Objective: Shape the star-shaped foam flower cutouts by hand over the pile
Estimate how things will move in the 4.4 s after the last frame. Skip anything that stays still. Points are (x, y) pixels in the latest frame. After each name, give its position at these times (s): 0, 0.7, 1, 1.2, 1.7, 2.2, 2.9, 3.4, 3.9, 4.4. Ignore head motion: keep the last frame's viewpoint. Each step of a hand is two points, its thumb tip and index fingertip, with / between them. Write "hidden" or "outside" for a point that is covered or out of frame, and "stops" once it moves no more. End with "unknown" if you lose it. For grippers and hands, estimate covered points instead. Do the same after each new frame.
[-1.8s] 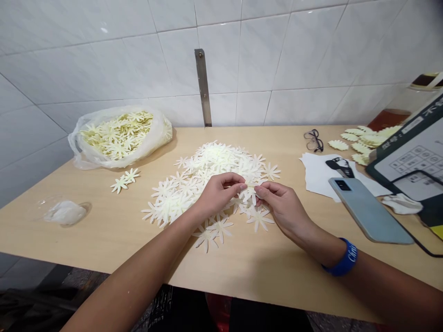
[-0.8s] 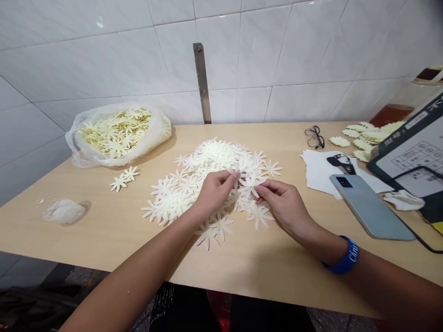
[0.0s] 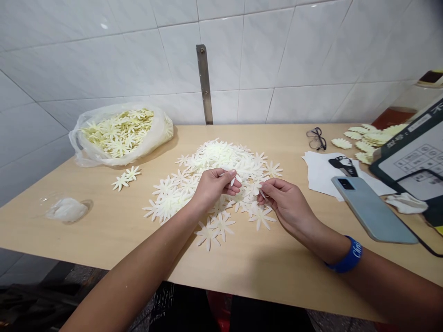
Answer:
white foam flower cutout: (246, 186) (249, 190) (222, 170) (229, 170) (233, 179) (240, 182) (250, 183) hidden hidden hidden
pale yellow foam flower stack: (120, 182) (120, 182) (120, 182) (120, 182) (120, 182) (120, 182) (120, 182) (120, 182) (117, 181) (103, 168)
pale yellow foam flower stack: (132, 172) (132, 172) (132, 172) (132, 172) (132, 172) (132, 172) (132, 172) (132, 172) (132, 172) (116, 164)
left hand: (238, 171)/(236, 181) (254, 191)/(251, 188) (236, 170)/(229, 166) (231, 162)/(233, 169) (241, 172)/(237, 181) (246, 178)/(242, 188) (243, 173)/(239, 181) (221, 169)/(221, 175) (130, 182)/(121, 176) (110, 171)/(108, 164)
right hand: (260, 183)/(262, 193) (255, 188)/(257, 196) (260, 183)/(260, 193) (262, 181)/(262, 168) (264, 184)/(259, 176) (261, 186)/(256, 183) (268, 180)/(268, 191) (257, 187)/(271, 203) (261, 187)/(258, 184) (260, 189)/(256, 184)

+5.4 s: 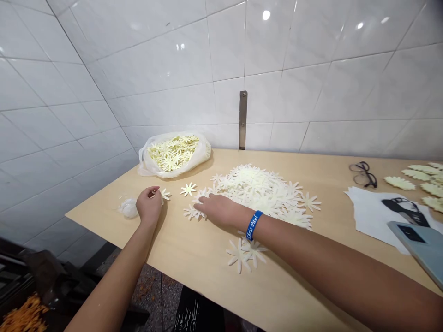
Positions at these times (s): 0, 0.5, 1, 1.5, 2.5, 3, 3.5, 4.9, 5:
pile of white foam flowers: (255, 194) (255, 204) (255, 193) (254, 177) (259, 181) (264, 178) (258, 178) (255, 175) (255, 174)
right hand: (212, 213)/(200, 211) (249, 162)/(232, 162) (255, 257)/(236, 219) (249, 203)/(240, 184) (213, 211)/(207, 184) (229, 176)/(217, 168) (241, 222)/(230, 200) (293, 165)/(282, 157) (277, 155)/(273, 143)

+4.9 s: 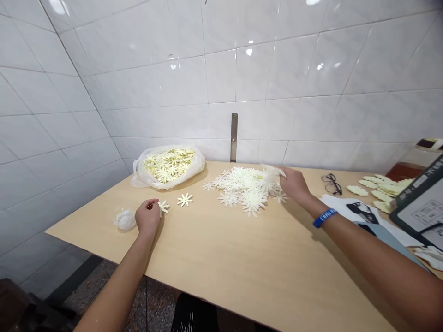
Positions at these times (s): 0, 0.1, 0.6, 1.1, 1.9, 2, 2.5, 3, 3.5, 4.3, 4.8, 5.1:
pale yellow foam flower stack: (163, 207) (162, 206) (163, 206) (164, 208) (279, 207) (280, 209) (278, 212) (278, 212) (286, 211) (291, 207) stops
left hand: (156, 207)/(158, 202) (156, 207)/(158, 202) (158, 207)/(158, 201) (158, 207)/(159, 202) (283, 200)/(277, 200) (282, 203)/(277, 203) (276, 204)/(276, 202) (276, 204)/(275, 201) (290, 215)/(292, 220) (283, 216)/(292, 206) (291, 211)/(296, 216) (291, 211)/(296, 218)
right hand: (278, 176)/(269, 169) (265, 168)/(261, 158) (304, 206)/(298, 192) (294, 194)/(293, 197) (282, 210)/(280, 208) (281, 213)/(280, 216) (283, 215)/(280, 216) (282, 218)/(278, 219) (288, 214)/(285, 216) (290, 213)/(286, 213) (288, 216)/(285, 218) (288, 216)/(286, 219)

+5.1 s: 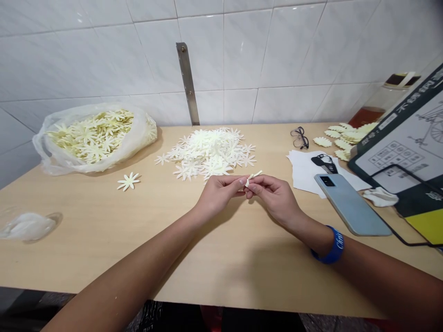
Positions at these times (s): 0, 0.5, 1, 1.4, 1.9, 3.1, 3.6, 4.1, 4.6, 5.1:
pale yellow foam flower stack: (251, 178) (250, 177) (246, 176) (244, 180) (245, 183) (249, 177) (247, 180) (244, 177) (246, 181) (238, 177)
left hand: (251, 179)/(258, 186) (249, 182)/(252, 183) (238, 176)/(238, 181) (242, 183)/(241, 186) (243, 187)/(242, 191) (228, 167)/(221, 163) (243, 180)/(244, 182) (224, 166)/(216, 161) (243, 182)/(248, 180) (244, 184)/(238, 171)

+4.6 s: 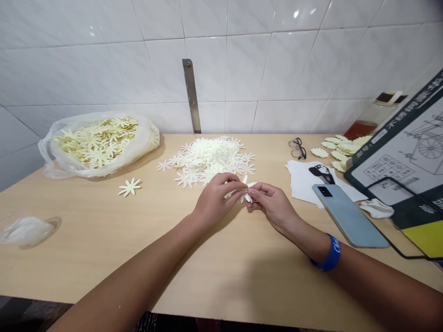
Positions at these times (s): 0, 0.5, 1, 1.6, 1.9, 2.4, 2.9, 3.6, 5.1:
pale yellow foam flower stack: (246, 190) (238, 186) (223, 177) (248, 189) (248, 189) (246, 192) (249, 187) (244, 189) (245, 185)
left hand: (243, 191)/(247, 189) (244, 193)/(238, 180) (230, 175)/(222, 181) (244, 194)/(248, 195) (249, 202)/(251, 186) (238, 191)/(242, 194) (227, 176)/(221, 175) (243, 189)/(243, 193) (240, 189)/(242, 190)
right hand: (249, 190)/(248, 196) (247, 191)/(253, 200) (250, 186)/(251, 193) (252, 188)/(245, 200) (248, 193)/(249, 197) (242, 196)/(244, 201) (248, 188)/(252, 199) (244, 196)/(243, 199) (247, 193)/(244, 199)

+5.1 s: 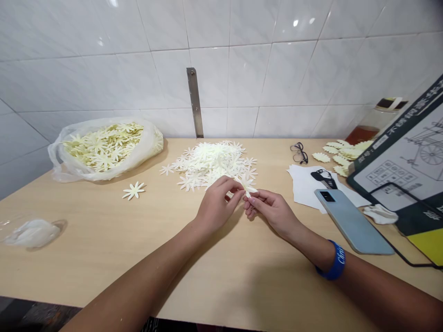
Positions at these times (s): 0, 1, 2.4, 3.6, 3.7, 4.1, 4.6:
pale yellow foam flower stack: (247, 190) (249, 198) (256, 177) (254, 177) (254, 178) (252, 179) (248, 182)
left hand: (242, 193)/(244, 194) (251, 200)/(249, 202) (236, 185)/(230, 193) (222, 176)/(218, 193) (224, 181)/(223, 188) (223, 181)/(218, 183) (225, 174)/(228, 177)
right hand: (249, 198)/(246, 203) (249, 204)/(247, 212) (259, 186)/(257, 191) (257, 188)/(255, 192) (257, 188)/(255, 192) (255, 189)/(255, 196) (253, 192)/(253, 200)

